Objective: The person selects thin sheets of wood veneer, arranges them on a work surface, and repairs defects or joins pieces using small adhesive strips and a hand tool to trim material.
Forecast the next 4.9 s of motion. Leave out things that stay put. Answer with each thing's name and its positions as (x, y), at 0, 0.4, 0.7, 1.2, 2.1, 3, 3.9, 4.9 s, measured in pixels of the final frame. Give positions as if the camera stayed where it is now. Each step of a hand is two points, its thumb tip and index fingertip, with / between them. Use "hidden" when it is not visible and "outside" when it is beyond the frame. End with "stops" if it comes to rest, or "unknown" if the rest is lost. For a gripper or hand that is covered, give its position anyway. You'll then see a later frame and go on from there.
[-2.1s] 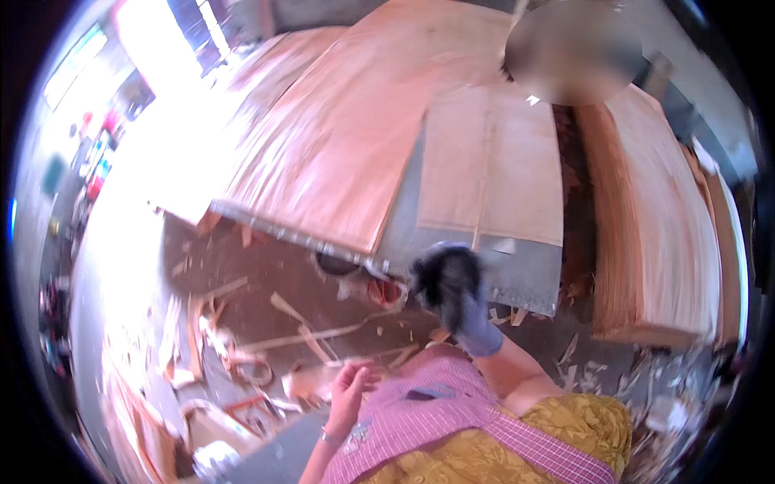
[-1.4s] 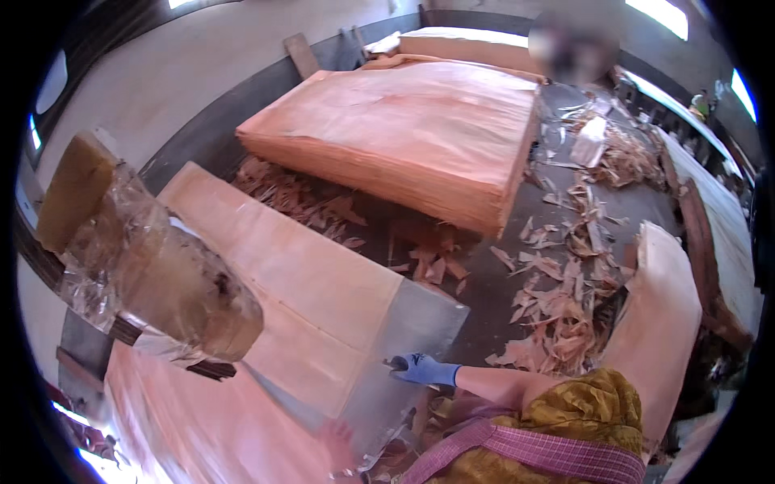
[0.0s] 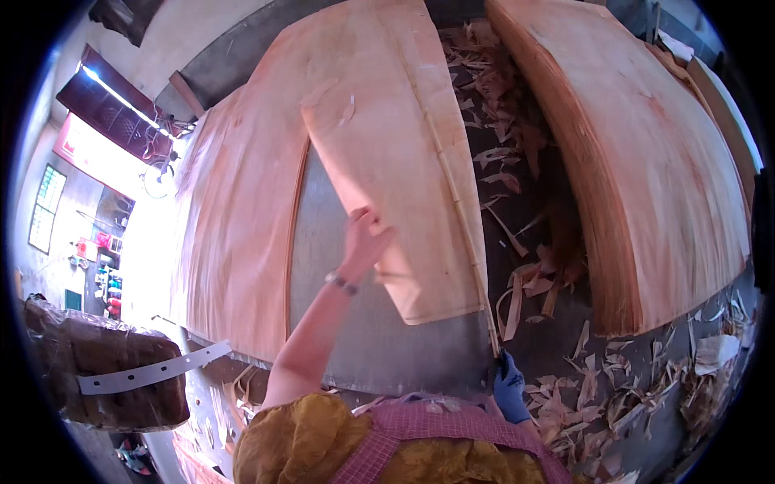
utility knife: (501, 361) (493, 335) (490, 320) (491, 309) (699, 283) (751, 260) (745, 261) (731, 278)
long bamboo stick: (448, 181) (488, 308) hidden hidden hidden hidden hidden hidden
large veneer sheet with reddish stain: (400, 169) (436, 157) (461, 147) (482, 152) (607, 157) (699, 147) (700, 164) (696, 176)
left hand: (390, 230)/(377, 228) (529, 198)/(520, 192) (558, 198)/(547, 190) (569, 202)/(551, 201) (557, 294)/(544, 298) (627, 252)/(629, 256) (658, 291)/(657, 295) (648, 308)/(641, 314)
right hand: (497, 363)/(502, 351) (492, 336)/(498, 321) (489, 326)/(507, 306) (488, 318)/(506, 299) (695, 291)/(690, 298) (750, 264)/(746, 260) (743, 261)/(741, 260) (729, 277)/(729, 273)

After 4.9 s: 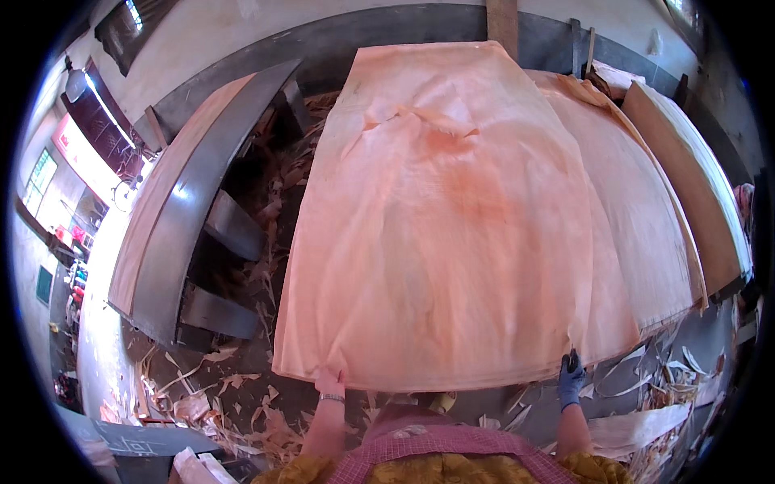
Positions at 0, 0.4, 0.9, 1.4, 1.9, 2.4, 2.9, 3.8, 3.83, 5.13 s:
utility knife: (573, 358) (574, 347) (569, 350) (567, 355) (565, 360) (572, 383) (630, 379) (497, 268) (478, 271) (349, 421)
long bamboo stick: hidden hidden hidden hidden hidden (573, 363) (622, 257) (468, 210) (451, 213) (356, 232)
large veneer sheet with reddish stain: (442, 212) (424, 215) (401, 280) (410, 300) (424, 301) (448, 227) (501, 207) (438, 200) stops
left hand: (320, 362)/(322, 367) (310, 364)/(315, 365) (292, 368)/(293, 371) (290, 370)/(291, 374) (282, 370)/(285, 373) (424, 379)/(424, 363) (429, 369)/(427, 352) (372, 444)/(366, 432) (365, 447)/(359, 435) (262, 376)/(271, 367)
right hand: (565, 356)/(573, 350) (568, 350)/(576, 339) (562, 353)/(571, 340) (560, 357)/(567, 345) (557, 361)/(564, 350) (565, 379)/(569, 386) (626, 378)/(630, 383) (490, 269)/(484, 279) (474, 272)/(468, 283) (341, 415)/(347, 420)

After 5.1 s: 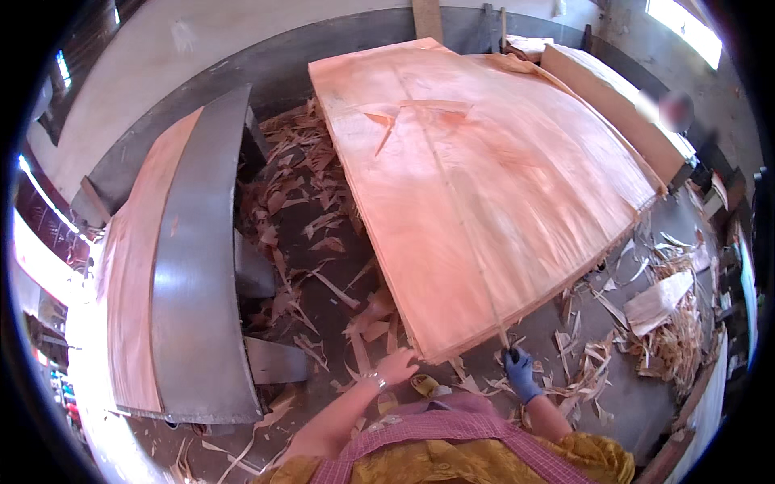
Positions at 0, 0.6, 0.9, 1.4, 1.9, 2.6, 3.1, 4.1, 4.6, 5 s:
utility knife: (512, 353) hidden hidden hidden hidden hidden (375, 428) (143, 384) (129, 368) (94, 356)
long bamboo stick: (451, 194) (444, 269) (511, 267) (393, 281) (387, 278) (353, 283) (254, 284) (122, 362) (107, 330) (112, 349)
large veneer sheet with a hole: (139, 254) (139, 254) (139, 254) (139, 254) (139, 254) (139, 254) (139, 254) (139, 254) (114, 328) (98, 325)
left hand: (417, 368)/(416, 357) (467, 340)/(468, 349) (516, 354)/(513, 357) (454, 371)/(454, 376) (443, 367)/(443, 369) (396, 373)/(392, 372) (316, 433)/(319, 427) (149, 439)/(154, 447) (129, 411)/(133, 417) (131, 412)/(133, 409)
right hand: (504, 354)/(507, 357) (478, 445)/(483, 448) (491, 456)/(495, 459) (497, 441)/(500, 444) (492, 437)/(496, 440) (437, 461)/(444, 463) (366, 429)/(368, 434) (142, 392)/(147, 373) (125, 376)/(130, 363) (94, 366)/(97, 355)

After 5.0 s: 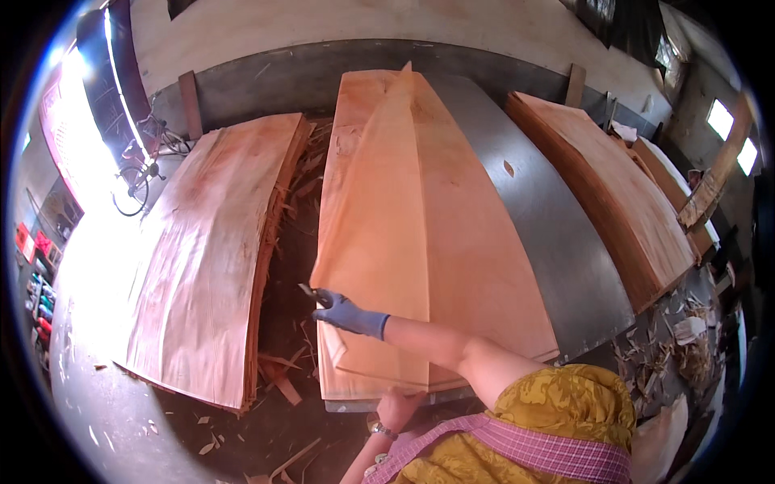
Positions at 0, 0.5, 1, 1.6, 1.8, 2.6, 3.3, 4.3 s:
utility knife: (311, 294) (427, 368) (585, 297) (606, 311) (610, 287) (623, 308) (612, 306) (589, 307)
long bamboo stick: (459, 273) (527, 308) (586, 339) hidden hidden (618, 300) (585, 229) (572, 259)
large veneer sheet with a hole: (412, 230) (398, 236) (448, 250) (496, 230) (493, 227) (558, 217) (573, 224) (569, 246)
left hand: (421, 395)/(400, 394) (430, 393)/(436, 401) (393, 430)/(428, 407) (424, 385)/(429, 388) (450, 350)/(456, 353) (569, 315)/(560, 304) (531, 326)/(529, 330) (566, 333)/(567, 337)
right hand: (313, 315)/(313, 292) (421, 372)/(431, 371) (575, 309)/(572, 313) (601, 315)/(601, 311) (613, 293)/(612, 290) (623, 307)/(622, 309) (611, 311)/(609, 312) (588, 313)/(583, 313)

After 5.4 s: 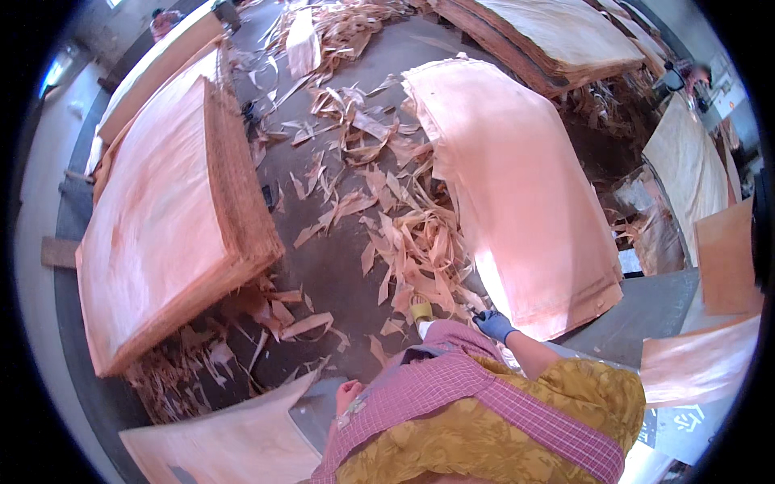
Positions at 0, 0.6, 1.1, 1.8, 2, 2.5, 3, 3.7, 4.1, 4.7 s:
utility knife: (475, 312) (476, 242) (478, 158) (466, 153) (476, 190) (479, 268) (469, 285) (221, 423) (156, 435) outside
small narrow veneer sheet: (521, 194) (521, 194) (521, 194) (500, 178) (496, 189) (489, 182) (493, 214) (371, 402) (305, 446) outside
left hand: (358, 383)/(358, 380) (310, 267)/(311, 267) (310, 204)/(311, 205) (447, 115)/(448, 128) (456, 106)/(459, 111) (446, 83)/(449, 90) (469, 97)/(464, 105) (530, 255)/(521, 268) outside outside
right hand: (473, 318)/(480, 319) (466, 244)/(486, 241) (472, 163)/(495, 158) (465, 157)/(473, 156) (471, 187)/(484, 193) (489, 258)/(475, 258) (480, 265)/(471, 270) (247, 432)/(249, 429) (169, 449)/(173, 443) outside

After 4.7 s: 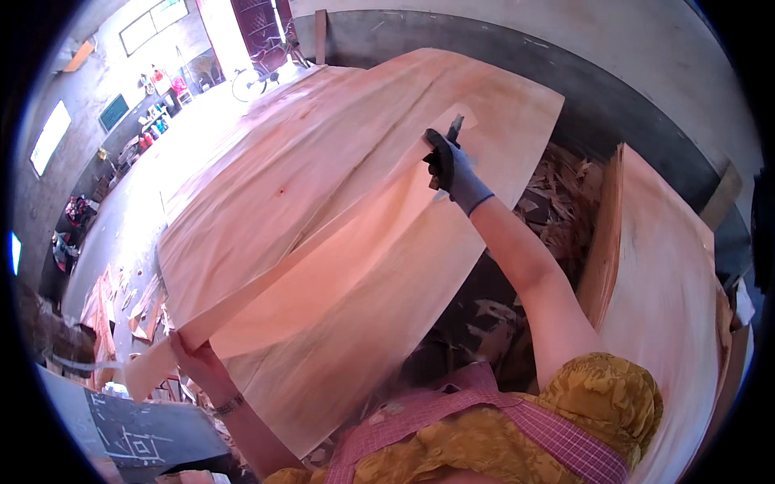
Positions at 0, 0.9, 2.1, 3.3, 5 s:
utility knife: (453, 131) (478, 171) (396, 211) (479, 182) (438, 153)
small narrow veneer sheet: (315, 266) (400, 216) (399, 227) stops
left hand: (171, 332)/(177, 324) (346, 317)/(351, 319) (397, 222)/(381, 219) (417, 203)/(403, 198) (438, 163)/(421, 152)
right hand: (430, 132)/(433, 146) (473, 175)/(478, 184) (407, 210)/(402, 205) (486, 174)/(481, 177) (447, 148)/(444, 147)

